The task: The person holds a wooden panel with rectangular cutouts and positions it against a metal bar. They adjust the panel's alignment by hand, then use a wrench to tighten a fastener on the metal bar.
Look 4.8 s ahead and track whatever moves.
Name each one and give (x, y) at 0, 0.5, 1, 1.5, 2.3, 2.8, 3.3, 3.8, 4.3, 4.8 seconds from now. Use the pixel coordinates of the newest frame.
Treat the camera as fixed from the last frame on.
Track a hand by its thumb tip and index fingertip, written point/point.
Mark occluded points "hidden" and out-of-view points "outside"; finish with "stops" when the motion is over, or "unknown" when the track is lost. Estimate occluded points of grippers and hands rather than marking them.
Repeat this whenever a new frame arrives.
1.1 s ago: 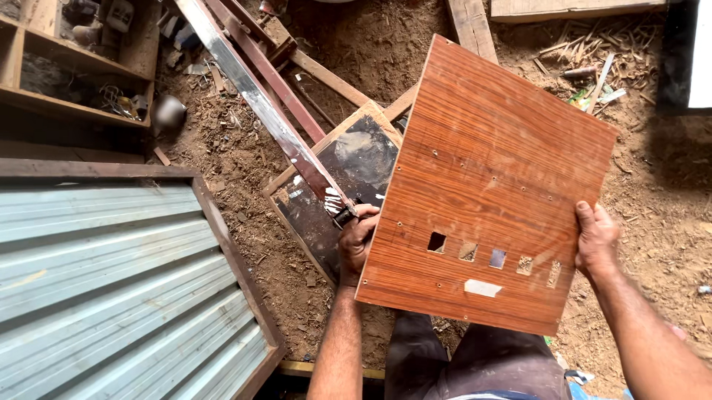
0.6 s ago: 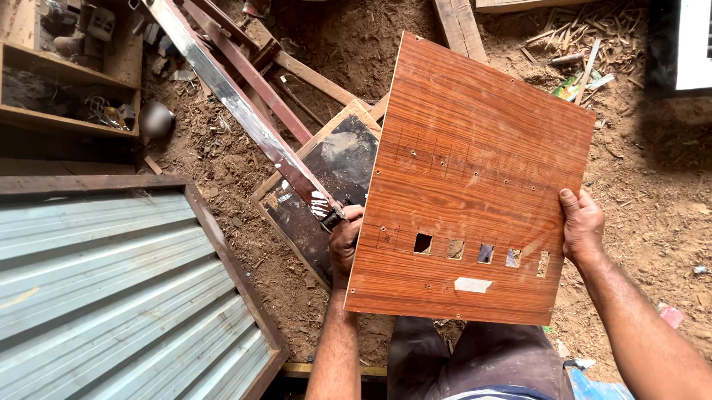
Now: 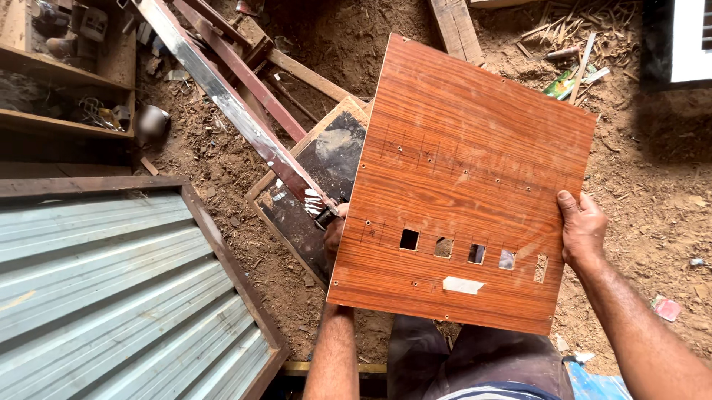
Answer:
wooden panel with rectangular cutouts: (465, 191) (464, 189) (464, 184) (469, 181) (468, 183) (496, 189) (474, 184) (472, 184) (473, 185) (462, 194)
left hand: (377, 227)/(373, 216) (375, 228)/(372, 217) (373, 229)/(373, 219) (371, 229)/(371, 219) (367, 226)/(372, 218) (361, 219)/(367, 210) (367, 223)/(370, 215) (365, 225)/(370, 215) (366, 229)/(371, 218) (315, 229)/(314, 220)
right hand: (564, 192)/(560, 192) (562, 193)/(558, 193) (562, 190)/(557, 190) (567, 189)/(562, 188) (567, 191)/(559, 193) (589, 198)/(580, 204) (569, 191)/(559, 198) (575, 191)/(567, 195) (576, 190)/(568, 192) (575, 186)/(568, 187)

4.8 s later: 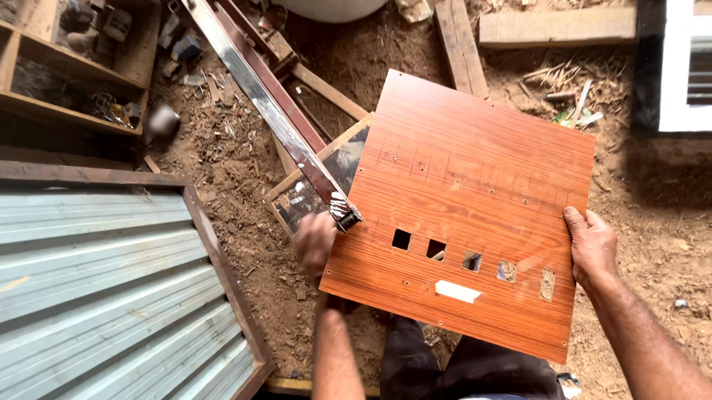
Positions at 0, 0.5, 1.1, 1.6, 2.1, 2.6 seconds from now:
wooden panel with rectangular cutouts: (464, 211) (474, 187) (473, 171) (464, 182) (461, 169) (460, 168)
left hand: (324, 231)/(324, 223) (368, 213)/(356, 209) (368, 185)/(359, 191) (358, 184)/(352, 180) (358, 174)/(348, 163) (362, 167)/(349, 152)
right hand: (571, 209)/(565, 210) (577, 179)/(573, 176) (573, 199)/(557, 204) (412, 197)/(405, 181) (365, 170)/(352, 157) (366, 165)/(354, 152)

